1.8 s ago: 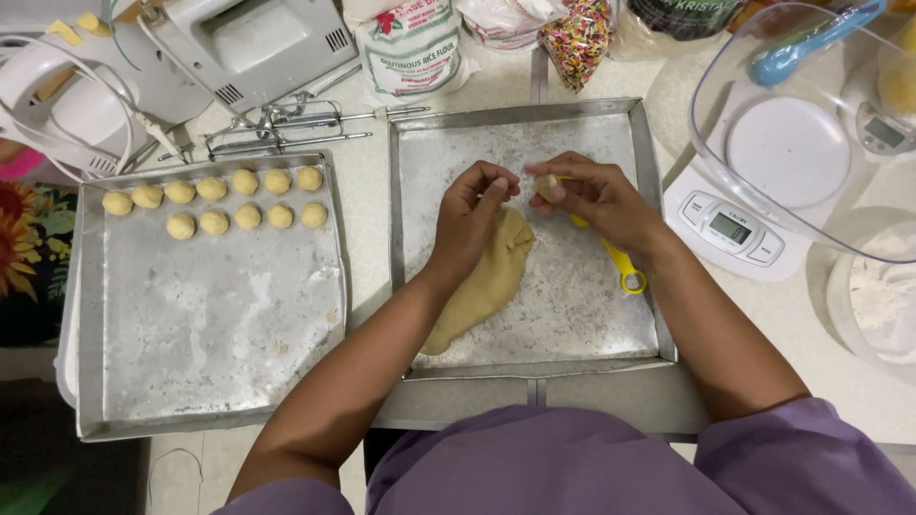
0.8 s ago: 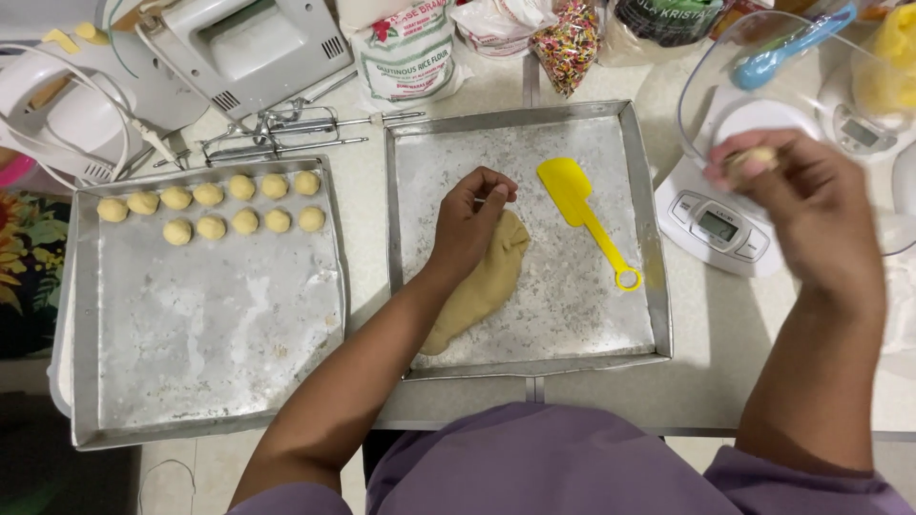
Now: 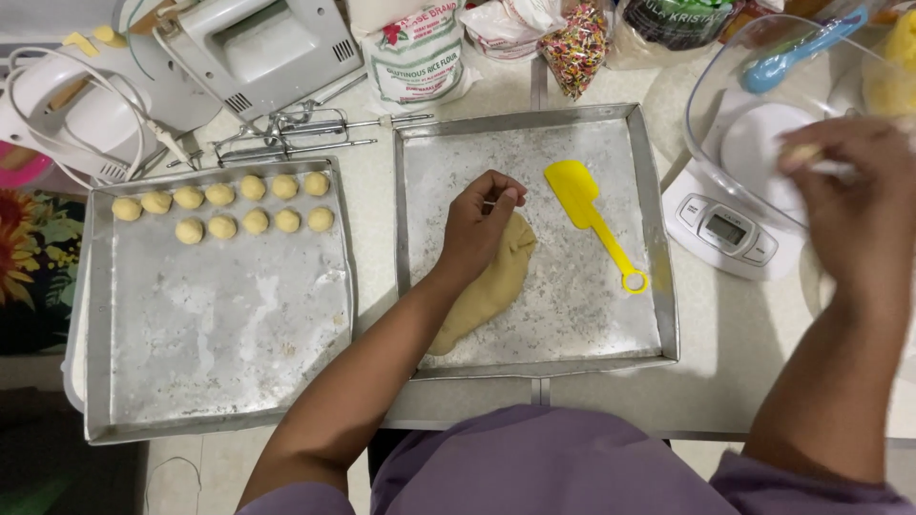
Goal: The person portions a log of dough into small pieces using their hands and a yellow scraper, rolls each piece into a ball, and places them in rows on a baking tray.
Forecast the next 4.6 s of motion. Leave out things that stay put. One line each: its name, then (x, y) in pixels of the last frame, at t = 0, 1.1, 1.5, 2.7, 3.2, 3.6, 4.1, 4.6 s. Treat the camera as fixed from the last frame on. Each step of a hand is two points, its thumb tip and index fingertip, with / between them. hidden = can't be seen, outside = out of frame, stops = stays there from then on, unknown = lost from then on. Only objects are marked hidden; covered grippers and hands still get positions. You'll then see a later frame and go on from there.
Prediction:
yellow plastic scraper: (593, 216) (593, 216) (593, 216) (589, 218) (592, 216) (549, 214) (512, 203) (566, 214)
left hand: (511, 192)/(521, 198) (509, 190)/(522, 193) (510, 191)/(523, 193) (538, 229)/(537, 228) (521, 224)/(524, 218) (524, 222)/(521, 219) (529, 227)/(518, 225) (516, 223)/(508, 223)
right hand: (773, 162)/(776, 148) (554, 198)/(549, 199) (551, 201)/(549, 201) (570, 187)/(573, 170) (574, 187)/(593, 151) (551, 198)/(542, 186) (526, 204)/(516, 208) (573, 192)/(559, 189)

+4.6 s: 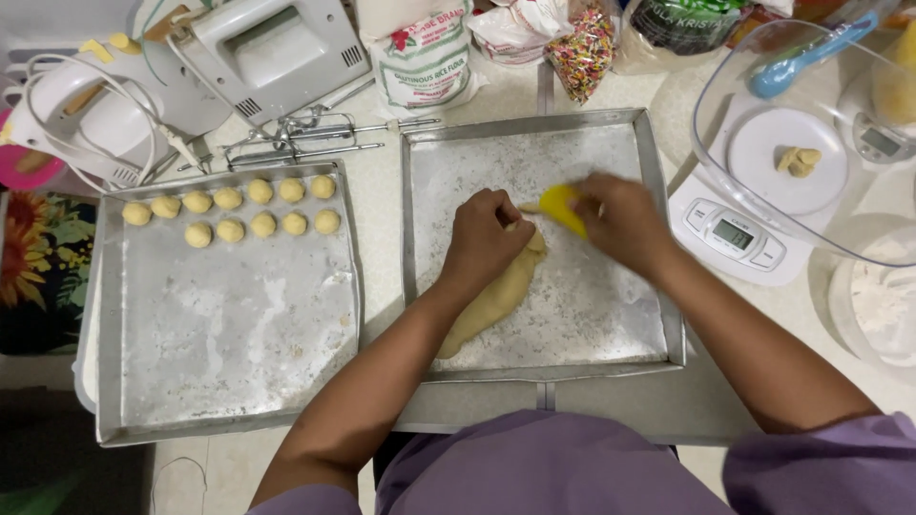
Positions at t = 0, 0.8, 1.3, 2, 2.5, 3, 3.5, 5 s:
yellow plastic scraper: (571, 216) (588, 228) stops
thin dough sliver: (531, 209) (879, 107) (788, 144) hidden hidden hidden hidden hidden
left hand: (521, 225)/(513, 224) (518, 219)/(516, 218) (517, 218)/(518, 217) (518, 214)/(518, 215) (518, 207)/(519, 207) (511, 195)/(518, 205) (507, 189)/(521, 205) (504, 186)/(522, 211)
right hand: (578, 194)/(564, 190) (811, 113)/(819, 111) (771, 151)/(785, 145) (716, 132)/(753, 86) (545, 202)/(535, 196) (542, 207)/(533, 202) (541, 206)/(534, 204) (789, 113)/(824, 88)

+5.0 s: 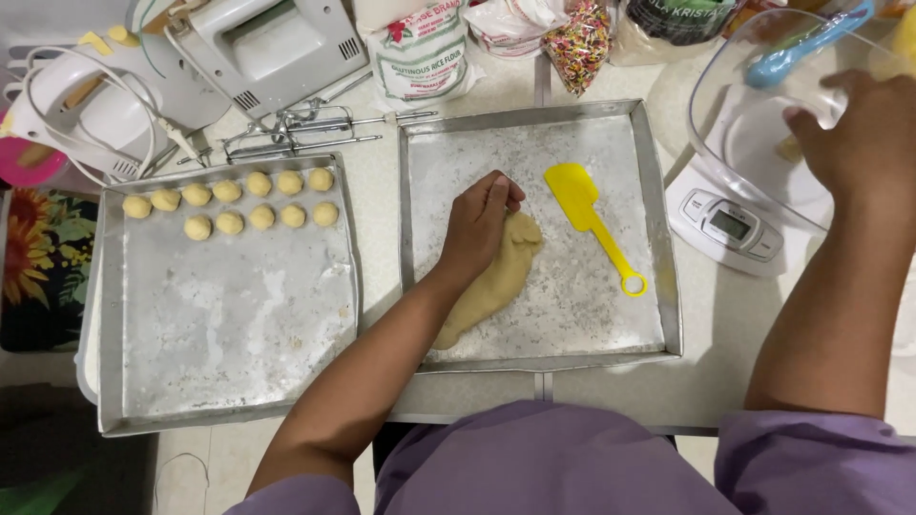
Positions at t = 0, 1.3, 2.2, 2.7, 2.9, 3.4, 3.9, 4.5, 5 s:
small dough piece: (790, 149) (558, 172) (528, 173) (548, 178) (525, 178) (536, 183) (529, 175) (524, 174) (533, 184)
left hand: (502, 179)/(520, 203) (517, 178)/(522, 160) (524, 179)/(517, 169) (538, 198)/(530, 184) (535, 193)/(523, 180) (531, 192)/(529, 179) (536, 192)/(521, 166) (526, 185)/(518, 181) (536, 188)/(525, 170)
right hand: (787, 104)/(822, 79) (554, 167)/(534, 175) (528, 194)/(523, 149) (540, 182)/(542, 167) (529, 188)/(520, 165) (536, 191)/(536, 173) (534, 184)/(530, 168) (528, 189)/(523, 155) (535, 189)/(530, 171)

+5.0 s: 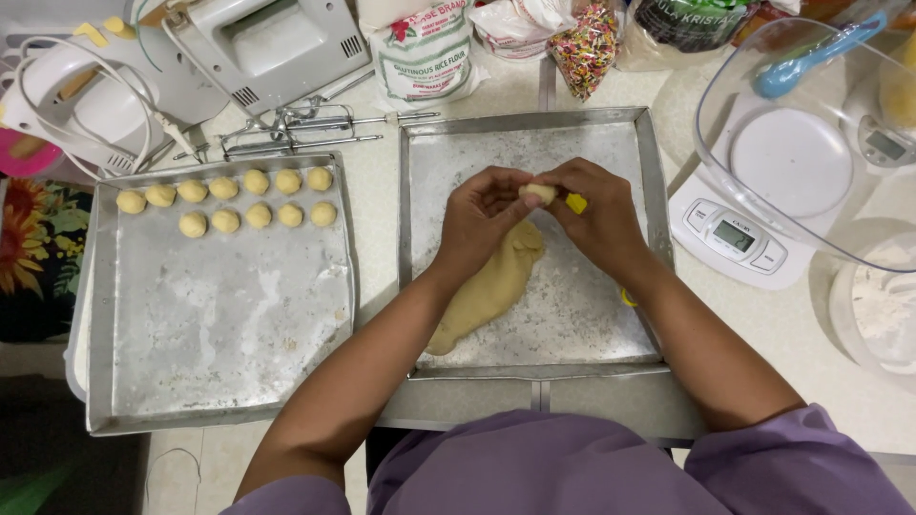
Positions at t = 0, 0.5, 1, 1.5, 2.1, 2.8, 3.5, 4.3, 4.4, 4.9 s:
left hand: (541, 196)/(530, 178) (530, 205)/(524, 200) (529, 195)/(527, 166) (522, 198)/(517, 190) (533, 201)/(532, 192) (537, 206)/(530, 187) (532, 192)/(529, 166) (531, 197)/(533, 167) (528, 197)/(529, 161) (528, 200)/(532, 182)
right hand: (540, 197)/(535, 178) (545, 192)/(549, 186) (533, 206)/(531, 171) (534, 207)/(522, 175) (547, 183)/(543, 176) (534, 202)/(534, 178) (543, 185)/(541, 168) (552, 176)/(544, 170) (533, 199)/(534, 168) (537, 201)/(544, 184)

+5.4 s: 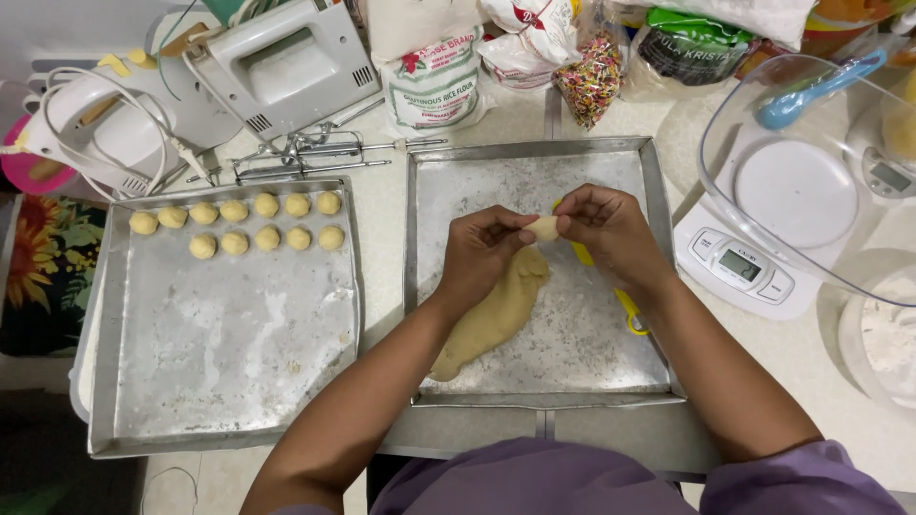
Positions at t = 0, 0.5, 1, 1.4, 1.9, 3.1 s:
small dough piece: (544, 227) (542, 227) (539, 219) (531, 213) (532, 224) (530, 226)
left hand: (537, 233)/(533, 220) (540, 234)/(534, 226) (538, 227)/(535, 208) (532, 217)/(533, 205) (528, 216)/(527, 201) (524, 222)/(526, 214)
right hand: (547, 220)/(553, 211) (530, 236)/(530, 214) (538, 228)/(543, 196) (537, 224)/(541, 204) (533, 232)/(529, 201) (533, 232)/(530, 211)

